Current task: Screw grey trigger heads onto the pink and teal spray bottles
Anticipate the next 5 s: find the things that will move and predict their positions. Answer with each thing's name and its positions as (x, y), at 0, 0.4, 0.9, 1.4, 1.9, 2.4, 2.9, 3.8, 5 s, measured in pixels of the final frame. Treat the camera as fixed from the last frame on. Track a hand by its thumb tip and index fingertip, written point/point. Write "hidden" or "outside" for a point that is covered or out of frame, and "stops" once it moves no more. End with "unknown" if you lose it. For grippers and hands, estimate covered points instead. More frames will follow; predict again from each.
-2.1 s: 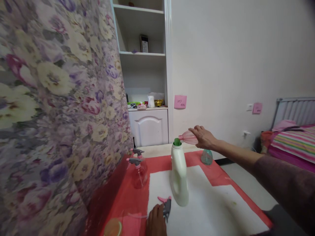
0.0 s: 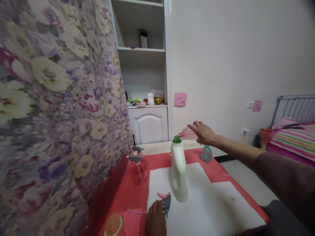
right hand: (199, 137)/(188, 126) (199, 137)/(188, 126) (199, 136)/(188, 126) (199, 136)/(187, 126) (199, 135)/(187, 126) (200, 134)/(187, 125) (199, 133)/(187, 125) (199, 132)/(186, 125) (198, 130)/(185, 124)

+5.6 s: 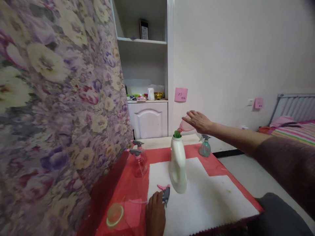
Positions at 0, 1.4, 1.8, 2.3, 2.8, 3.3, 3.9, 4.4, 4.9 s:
pink translucent spray bottle: (187, 125) (183, 127) (185, 128) (194, 136) (208, 189) (210, 192) (210, 190) (210, 190) (213, 191)
grey and pink trigger head: (166, 193) (166, 193) (166, 193) (166, 192) (166, 191) (165, 183) (197, 156) (207, 161) (208, 169)
left hand: (158, 204)/(162, 194) (158, 204)/(162, 193) (157, 204)/(162, 193) (159, 200)/(163, 192) (158, 201)/(163, 192) (161, 195)/(162, 185) (207, 163)/(196, 157) (215, 167)/(205, 162) (216, 176)/(209, 172)
right hand: (197, 123)/(183, 119) (189, 125)/(179, 122) (190, 127)/(180, 124) (200, 145)/(195, 129) (209, 200)/(206, 178) (213, 206)/(209, 179) (213, 205)/(209, 178) (213, 204)/(208, 177) (214, 203)/(210, 176)

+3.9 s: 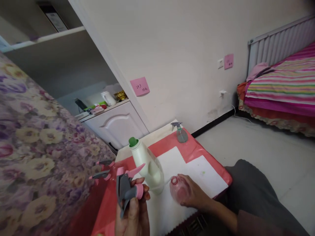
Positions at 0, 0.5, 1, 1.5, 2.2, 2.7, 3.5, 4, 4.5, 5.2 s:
pink translucent spray bottle: (180, 189) (179, 189) (182, 190) (182, 190) (180, 194) stops
grey and pink trigger head: (125, 189) (158, 173) (169, 174) stops
left hand: (134, 196)/(132, 184) (164, 179)/(159, 172) (175, 180)/(171, 175) (175, 181)/(172, 177) (168, 185)/(167, 176) (171, 173)/(172, 180) stops
right hand: (183, 204)/(178, 176) (182, 203)/(178, 175) (182, 203)/(178, 175) (182, 197)/(178, 173) (173, 185)/(170, 183) (174, 184)/(174, 181) (171, 183)/(173, 179) (171, 187)/(169, 181) stops

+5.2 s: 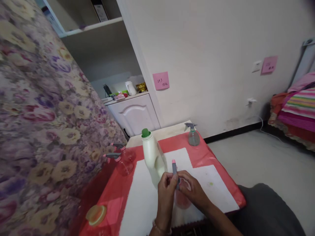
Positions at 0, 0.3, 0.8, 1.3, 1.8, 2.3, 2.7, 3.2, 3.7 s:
pink translucent spray bottle: (183, 198) (183, 198) (184, 198) (182, 196) (182, 194) (181, 203) (167, 209) (116, 190) (117, 185)
grey and pink trigger head: (175, 173) (175, 173) (177, 174) (176, 173) (176, 174) (172, 184) (155, 190) (100, 181) (103, 176)
left hand: (177, 175)/(177, 180) (178, 175)/(177, 180) (178, 176)/(178, 181) (176, 178)/(178, 179) (183, 199)/(177, 181) (187, 218)/(175, 187) (173, 219)/(161, 195) (123, 189)/(111, 186) (124, 183)/(109, 183)
right hand: (177, 186)/(175, 179) (177, 186)/(175, 179) (177, 185)/(176, 181) (177, 197)/(176, 176) (181, 202)/(182, 178) (188, 216)/(180, 186) (181, 214)/(176, 190) (181, 210)/(176, 197) (181, 209)/(176, 198)

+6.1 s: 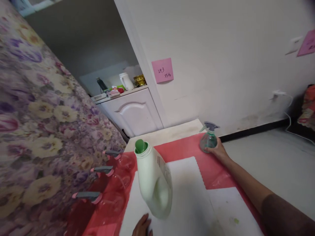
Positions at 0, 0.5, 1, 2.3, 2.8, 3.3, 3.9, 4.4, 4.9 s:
teal translucent spray bottle: hidden (223, 146) hidden outside outside outside outside outside outside
grey trigger head: hidden (230, 125) hidden (178, 222) (180, 224) (179, 218) (180, 223) outside outside

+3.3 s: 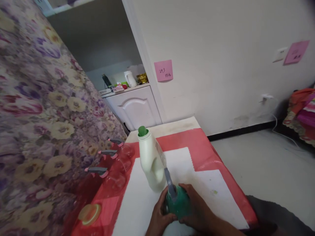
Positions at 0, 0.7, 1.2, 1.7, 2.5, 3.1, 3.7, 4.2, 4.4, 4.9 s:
teal translucent spray bottle: (178, 202) (177, 205) (178, 205) stops
left hand: (176, 217)/(171, 187) (181, 218)/(172, 187) (165, 198)/(172, 184) (171, 184)/(177, 190) (172, 187)/(175, 178) stops

